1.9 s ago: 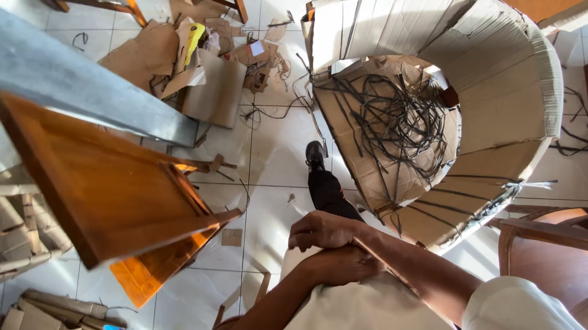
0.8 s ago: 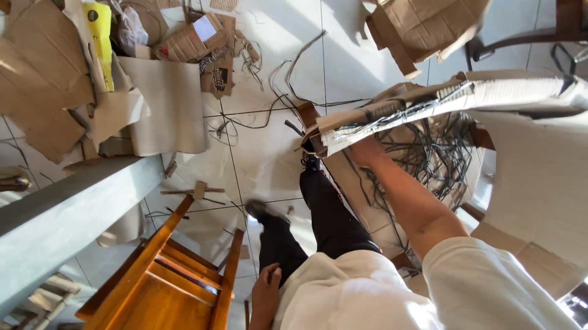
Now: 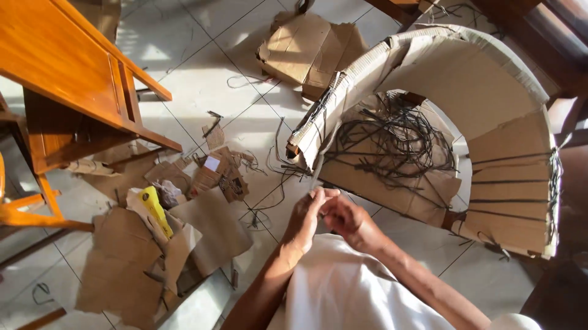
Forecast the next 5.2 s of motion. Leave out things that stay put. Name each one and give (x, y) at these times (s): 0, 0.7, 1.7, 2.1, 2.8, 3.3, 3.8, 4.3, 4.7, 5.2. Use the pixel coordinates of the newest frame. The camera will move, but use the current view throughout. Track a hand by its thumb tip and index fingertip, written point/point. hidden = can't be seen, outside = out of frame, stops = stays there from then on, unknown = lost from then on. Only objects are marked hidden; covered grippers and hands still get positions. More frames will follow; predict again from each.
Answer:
black plastic tying string: (319, 179) (313, 232) (361, 171) (353, 148) (337, 159) (314, 122) (314, 118) (332, 81) (341, 97) (361, 69)
left hand: (323, 188)/(338, 189) (255, 182)/(272, 202) (258, 174)/(270, 192) (242, 196)/(248, 208) (265, 174)/(271, 179) (316, 107)/(314, 117) (299, 87)/(304, 93) (317, 57)/(319, 69) (340, 84)/(340, 90) (332, 66)/(336, 69)
right hand: (327, 221)/(324, 212) (369, 221)/(371, 199) (394, 191)/(390, 189) (381, 156)/(377, 158) (349, 143)/(347, 145) (341, 146)/(339, 149) (351, 149)/(346, 152) (382, 120)/(373, 126) (361, 100)/(359, 104) (380, 70)/(380, 78)

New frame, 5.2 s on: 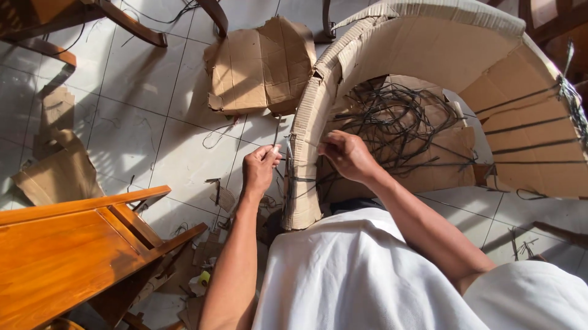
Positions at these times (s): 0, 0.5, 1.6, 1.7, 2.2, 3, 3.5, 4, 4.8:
black plastic tying string: (301, 145) (290, 158) (294, 150) (296, 149) (292, 143) (291, 151) (293, 152) (290, 149) (297, 145)
left hand: (275, 150)/(279, 147) (246, 147)/(252, 146) (295, 156)/(299, 165) (288, 149)/(290, 165) (291, 143)/(293, 157) (280, 139)/(285, 144) (278, 159)/(283, 164) (271, 138)/(278, 147) (300, 144)/(301, 142)
right hand: (318, 149)/(323, 154) (335, 137)/(336, 146) (296, 147)/(301, 143) (302, 149)/(308, 148) (293, 151)/(292, 139) (295, 151)/(298, 152) (300, 146)/(309, 144) (297, 141)/(304, 154) (302, 133)/(308, 144)

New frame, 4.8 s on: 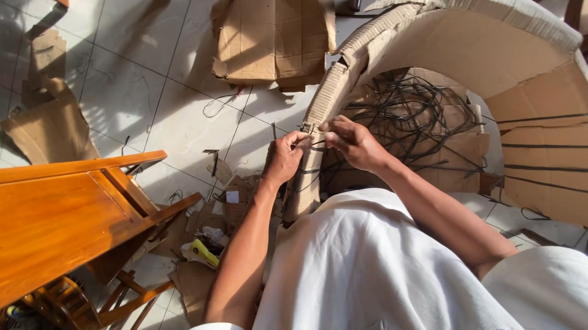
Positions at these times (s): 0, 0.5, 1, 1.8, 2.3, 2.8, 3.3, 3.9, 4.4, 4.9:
left hand: (313, 142)/(314, 139) (308, 142)/(308, 145) (307, 137)/(308, 148) (307, 150)/(299, 135) (299, 148)/(299, 142) (303, 146)/(305, 146) (294, 154)/(292, 149) (333, 107)/(320, 93) (328, 110)/(315, 98) (329, 106)/(317, 97)
right hand: (320, 136)/(324, 146) (316, 140)/(314, 141) (309, 151)/(311, 142) (311, 146)/(310, 142) (310, 149)/(309, 147) (309, 148)/(309, 145) (340, 151)/(343, 155) (386, 193)/(383, 194) (370, 125)/(369, 119) (384, 108)/(379, 101)

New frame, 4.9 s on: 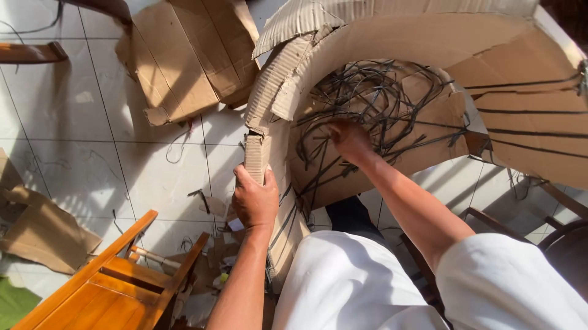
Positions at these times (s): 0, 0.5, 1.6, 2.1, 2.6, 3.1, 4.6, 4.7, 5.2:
gray-black plastic tying string: (326, 136) (477, 163) (264, 323) (319, 312) (394, 217) outside (342, 317) (335, 319) outside
left hand: (268, 172)/(250, 171) (273, 185)/(239, 165) (141, 299)/(179, 274) (225, 306)/(246, 279) (250, 316)/(264, 291) outside/(281, 316) outside outside outside
right hand: (333, 131)/(325, 122) (466, 210)/(491, 185) outside outside (523, 235)/(499, 220) outside (455, 287)/(442, 290) (457, 289)/(444, 289) outside

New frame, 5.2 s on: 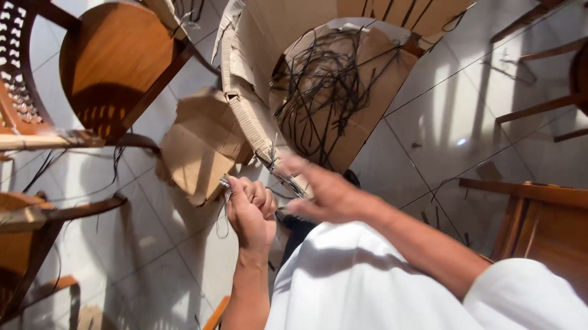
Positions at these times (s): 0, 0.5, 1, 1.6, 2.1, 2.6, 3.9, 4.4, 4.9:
gray-black plastic tying string: (280, 191) (191, 264) (213, 237) (282, 142) (335, 121) (288, 137) (283, 119) (280, 135) (294, 129)
left hand: (223, 175)/(245, 201) (118, 232)/(147, 257) (178, 236)/(188, 248) (251, 152)/(251, 152) (232, 149)/(228, 152) (258, 164)/(255, 159) (239, 149)/(236, 162) (238, 151)/(231, 157) (230, 151)/(224, 157)
right hand: (287, 206)/(281, 158) (210, 268)/(208, 271) (248, 231)/(244, 232) (317, 136)/(315, 133) (347, 123)/(347, 127) (288, 140)/(290, 143) (312, 115)/(312, 125) (293, 136)/(291, 144) (303, 142)/(298, 147)

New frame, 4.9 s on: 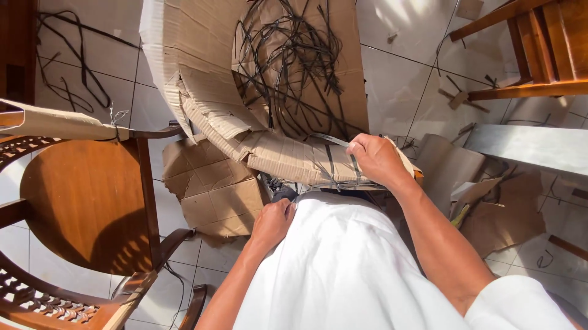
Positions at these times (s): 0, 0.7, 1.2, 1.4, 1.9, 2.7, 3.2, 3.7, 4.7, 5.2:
gray-black plastic tying string: (329, 139) (337, 139) (332, 142) (317, 156) (304, 173) (311, 172) (305, 166) (305, 169) (305, 170) (311, 183)
left hand: (291, 208)/(289, 215) (290, 207)/(288, 215) (285, 209)/(284, 218) (285, 211)/(284, 219) (295, 192)/(290, 200) (305, 188)/(308, 196) (305, 186)/(310, 195) (306, 188)/(312, 196) (303, 187)/(311, 197) (320, 203)/(318, 215)
right hand: (354, 147)/(349, 153) (361, 147)/(358, 151) (353, 144)/(349, 152) (335, 161)/(332, 174) (299, 213)/(303, 218) (325, 172)/(320, 167) (324, 178)/(321, 177) (322, 180)/(317, 168) (313, 179)/(312, 179) (310, 185)/(313, 177)

